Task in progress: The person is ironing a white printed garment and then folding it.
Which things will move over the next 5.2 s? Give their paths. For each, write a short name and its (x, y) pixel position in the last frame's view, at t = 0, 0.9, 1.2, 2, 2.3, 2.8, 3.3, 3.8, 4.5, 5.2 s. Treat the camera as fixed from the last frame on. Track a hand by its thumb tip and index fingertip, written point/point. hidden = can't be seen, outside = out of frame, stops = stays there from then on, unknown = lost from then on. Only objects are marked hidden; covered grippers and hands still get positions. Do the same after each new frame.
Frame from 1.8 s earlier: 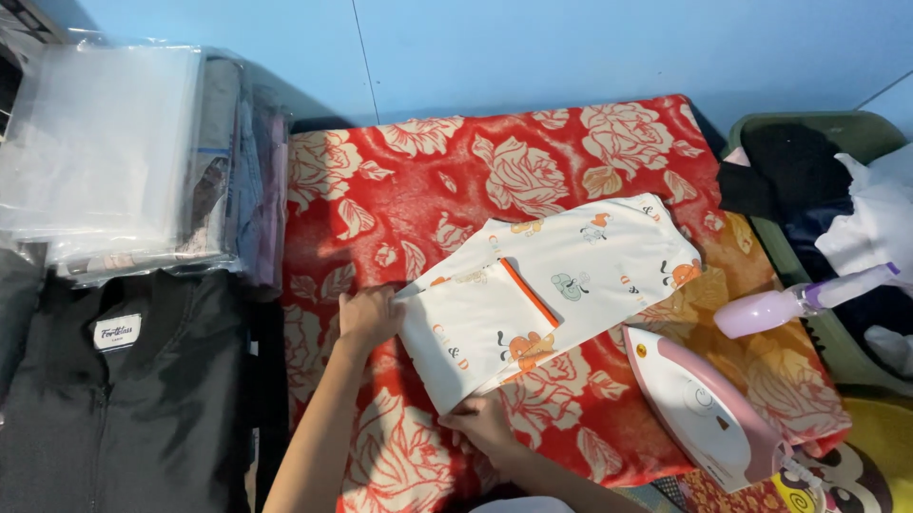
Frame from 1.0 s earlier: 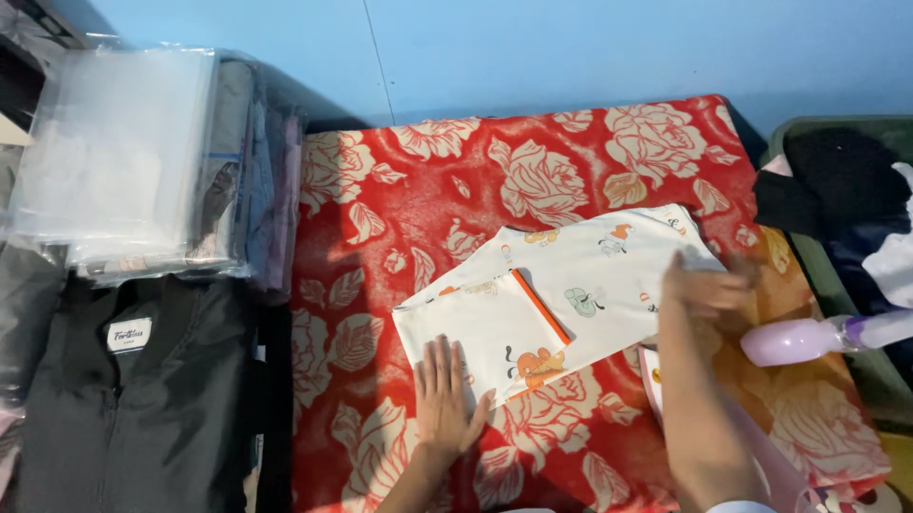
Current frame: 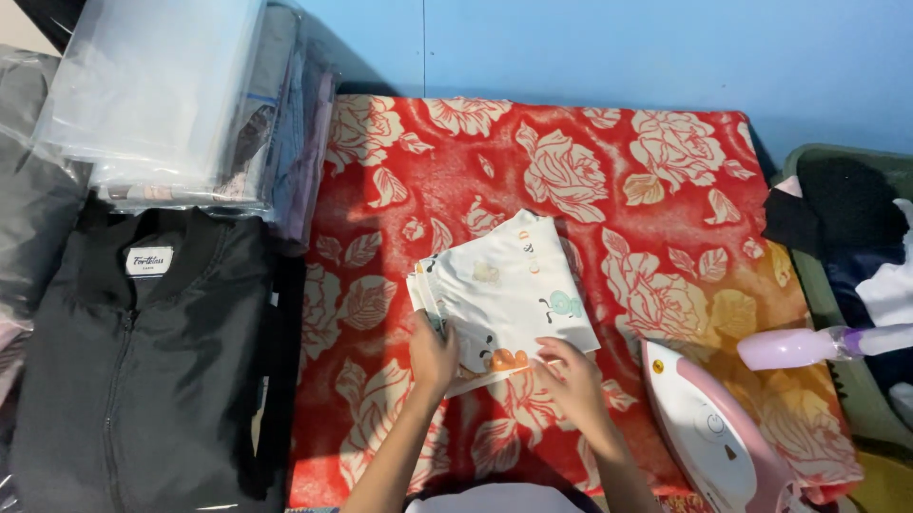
pink and white iron: (716, 427) (565, 348) (466, 300) (570, 289) (592, 299) (607, 337) (546, 306) (528, 317) (532, 342) (659, 314)
left hand: (450, 323)/(431, 317) (445, 368)/(425, 342) (440, 372)/(415, 341) (463, 308)/(438, 274) (446, 299)/(405, 284) (429, 295)/(413, 299) (425, 295)/(411, 296) (418, 296)/(411, 296) (427, 295)/(409, 294) (431, 278)/(404, 282)
right hand: (533, 365)/(537, 343) (559, 333)/(577, 322) (448, 262)/(475, 247) (577, 269)/(585, 248) (601, 283)/(611, 261) (609, 315)/(615, 293) (554, 297)/(553, 278) (528, 314)/(524, 294) (540, 337)/(536, 308) (580, 254)/(592, 231)

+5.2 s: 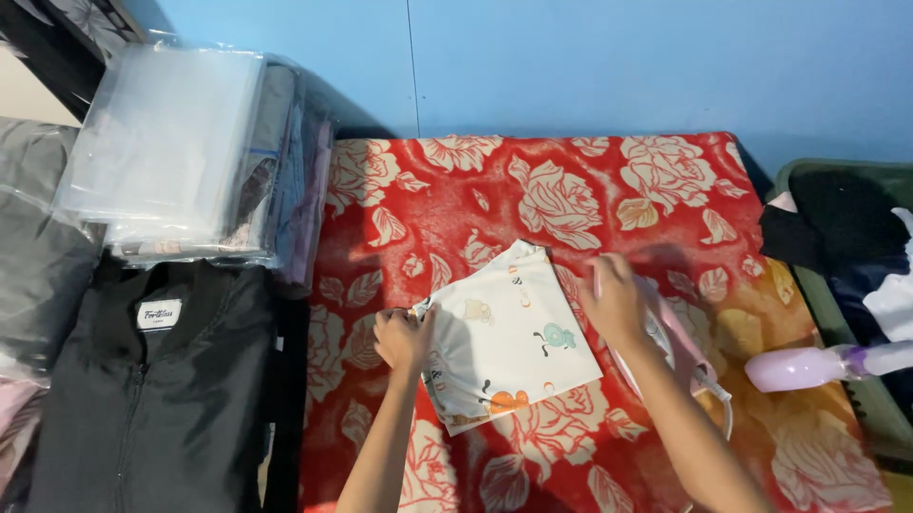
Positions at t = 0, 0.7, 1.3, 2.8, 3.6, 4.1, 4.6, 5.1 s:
white printed garment: (506, 335) (515, 293) (489, 341) (498, 343) stops
pink and white iron: (665, 338) (649, 360) (644, 335) (568, 329) (592, 340) (554, 345) (558, 385) (563, 400)
left hand: (437, 311)/(410, 316) (418, 339)/(413, 316) (430, 390)/(424, 402) (456, 342)/(434, 308) (487, 377)/(430, 324) (487, 378)/(429, 326) (451, 361)/(429, 327) (440, 372)/(423, 338)
right hand: (581, 280)/(592, 258) (623, 310)/(628, 277) (649, 322)/(673, 308) (563, 319)/(581, 295) (598, 332)/(603, 315) (554, 330)/(555, 312) (573, 381)/(558, 358) (562, 393)/(567, 373)

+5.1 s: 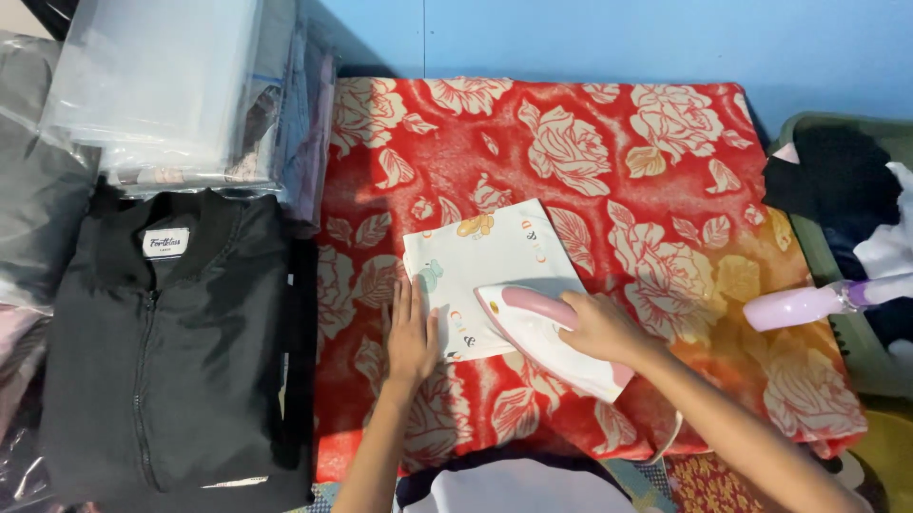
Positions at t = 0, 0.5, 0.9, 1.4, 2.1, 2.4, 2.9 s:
white printed garment: (496, 282) (496, 282) (496, 282) (496, 282) (496, 282) (480, 278) (466, 276)
pink and white iron: (553, 338) (457, 281) (508, 274) (570, 265) (653, 312) stops
left hand: (433, 310)/(416, 278) (408, 321)/(395, 293) (446, 277)/(427, 242) (451, 279)/(425, 243) (446, 317)/(410, 318) (443, 309)/(419, 320) (368, 305)/(378, 308)
right hand: (554, 328)/(560, 311) (449, 263)/(469, 246) (506, 255)/(526, 237) (574, 246)/(586, 240) (656, 292)/(682, 270) (552, 299)/(573, 284) (548, 214)/(547, 193)

